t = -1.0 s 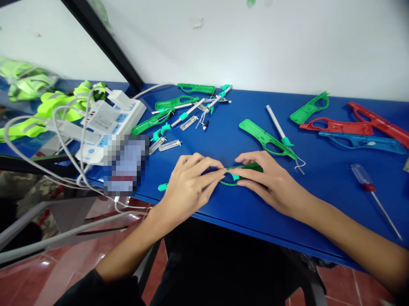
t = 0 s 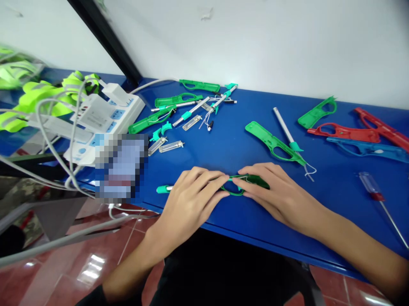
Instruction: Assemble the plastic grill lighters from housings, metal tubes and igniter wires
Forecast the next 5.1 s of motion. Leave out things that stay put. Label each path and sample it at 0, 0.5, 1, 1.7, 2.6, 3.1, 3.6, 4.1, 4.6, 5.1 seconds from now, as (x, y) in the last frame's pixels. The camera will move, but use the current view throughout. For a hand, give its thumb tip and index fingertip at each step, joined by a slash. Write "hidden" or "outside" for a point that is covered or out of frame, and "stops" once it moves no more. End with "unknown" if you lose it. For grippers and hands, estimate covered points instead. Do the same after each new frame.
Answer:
green lighter body with metal tube: (240, 184) (243, 182) (243, 186) (251, 190) stops
clear plastic fuel tank: (192, 122) (192, 122) (192, 122) hidden (259, 216) (260, 216) (249, 200) (241, 209) (250, 220) (251, 217)
left hand: (228, 192)/(230, 179) (224, 193)/(230, 184) (226, 192)/(230, 182) (196, 123)/(195, 121) (252, 218)/(269, 218) (253, 220)/(273, 220) (250, 211)/(260, 208) (247, 212)/(251, 210) (258, 230)/(262, 224) (254, 226)/(261, 220)
right hand: (248, 192)/(232, 185) (260, 181)/(250, 175) (256, 180)/(247, 174) (292, 150)/(282, 146) outside outside outside (278, 211)/(271, 203) (270, 222)/(265, 221) (270, 222)/(270, 214)

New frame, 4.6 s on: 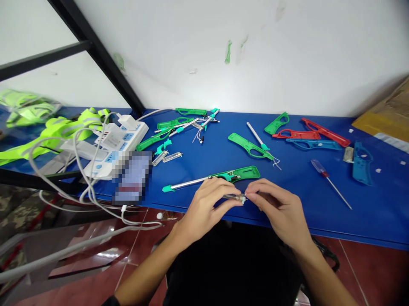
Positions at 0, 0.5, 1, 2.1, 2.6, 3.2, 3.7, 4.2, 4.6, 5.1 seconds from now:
clear plastic fuel tank: (235, 197) (235, 194) (235, 198) (234, 201) (248, 150) (247, 171) (246, 169) (244, 169) stops
left hand: (242, 204)/(243, 198) (238, 200)/(242, 194) (239, 203)/(241, 196) (240, 208)/(237, 201) (236, 163)/(236, 163) (238, 184)/(235, 173) (236, 188)/(235, 174) stops
right hand: (247, 194)/(245, 196) (248, 195)/(248, 190) (246, 196)/(247, 192) (242, 210)/(232, 189) (251, 155)/(246, 153) (245, 175)/(240, 171) (243, 174)/(239, 170) stops

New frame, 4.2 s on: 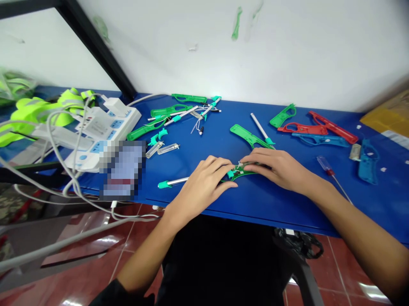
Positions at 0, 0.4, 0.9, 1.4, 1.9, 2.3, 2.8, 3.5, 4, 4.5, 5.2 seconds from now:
clear plastic fuel tank: (248, 165) (245, 166) (245, 166) (243, 165) (243, 164) (242, 164) (239, 167) (241, 165) stops
left hand: (238, 186)/(238, 170) (238, 185)/(237, 170) (238, 185)/(238, 170) (239, 186)/(238, 169) (233, 166)/(236, 162) (233, 162)/(234, 166) (228, 163)/(233, 170) (235, 165)/(234, 165) (228, 181)/(227, 166) (227, 181)/(232, 164) (226, 179)/(232, 168)

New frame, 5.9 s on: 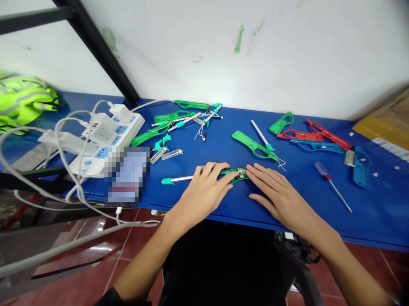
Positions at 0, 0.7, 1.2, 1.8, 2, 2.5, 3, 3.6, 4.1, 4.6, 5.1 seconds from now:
green lighter body with metal tube: (238, 175) (240, 177) (239, 181) (231, 182) (233, 182) (230, 180) (231, 179) (229, 180) (229, 180) (229, 180) (241, 179)
clear plastic fuel tank: (245, 172) (250, 174) (252, 177) hidden hidden hidden (261, 174) hidden hidden hidden (262, 175)
left hand: (231, 185)/(238, 173) (232, 189)/(234, 173) (230, 193)/(233, 171) (219, 183)/(226, 180) (217, 182)/(227, 177) (222, 181)/(223, 179) (222, 181)/(222, 182) (222, 182)/(222, 183) (222, 182)/(221, 182) (222, 183)/(223, 181) (220, 179)/(223, 175)
right hand: (251, 194)/(246, 170) (257, 193)/(250, 173) (264, 191)/(252, 180) (238, 200)/(229, 183) (240, 198)/(233, 182) (232, 189)/(226, 179) (226, 200)/(217, 180) (236, 186)/(226, 176) (231, 179)/(225, 178) (231, 179)/(226, 178) (286, 127)/(279, 125)

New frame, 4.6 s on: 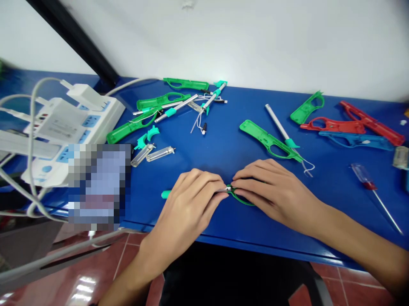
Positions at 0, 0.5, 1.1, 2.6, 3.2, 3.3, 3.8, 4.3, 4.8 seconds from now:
green lighter body with metal tube: (235, 192) (254, 192) (254, 192) (247, 198) (247, 197) (246, 198) (249, 199) (258, 221) (282, 248)
green housing cover half: (307, 108) (307, 108) (318, 106) (262, 195) (261, 194) (260, 195) (261, 196) (273, 227) (297, 265)
left hand: (226, 196)/(227, 193) (223, 190)/(227, 185) (225, 190)/(227, 178) (240, 203)/(239, 187) (240, 203)/(240, 185) (242, 206)/(240, 186) (242, 207)/(240, 191) (237, 202)/(238, 197) (271, 230)/(284, 199)
right hand: (239, 191)/(232, 189) (324, 115)/(310, 113) (319, 116)/(315, 116) (280, 204)/(275, 184) (278, 202)/(269, 182) (278, 202)/(267, 182) (282, 203)/(265, 182) (278, 250)/(264, 225) (289, 265)/(280, 268)

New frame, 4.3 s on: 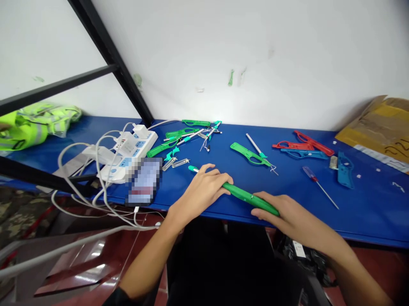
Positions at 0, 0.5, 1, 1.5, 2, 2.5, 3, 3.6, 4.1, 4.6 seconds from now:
green lighter body with metal tube: (242, 195) (247, 192) (252, 188) (258, 198) (261, 195) (263, 189) (253, 193) (240, 182) (237, 185) (237, 185)
green housing cover half: (251, 198) (255, 200) (259, 197) (263, 209) (266, 209) (268, 203) (261, 202) (252, 186) (247, 187) (247, 187)
left hand: (230, 188)/(230, 184) (237, 176)/(247, 171) (246, 166)/(254, 170) (266, 185)/(268, 191) (213, 139)/(235, 127) (257, 154)/(270, 154) (245, 170)/(257, 173) (233, 176)/(231, 177) (241, 196)/(243, 182) (231, 189)/(237, 179)
right hand: (253, 208)/(248, 203) (254, 206)/(256, 221) (255, 202)/(252, 215) (268, 201)/(252, 215) (269, 206)/(257, 224) (264, 203)/(252, 212) (252, 207)/(246, 219) (258, 199)/(255, 186) (270, 199)/(265, 178) unknown

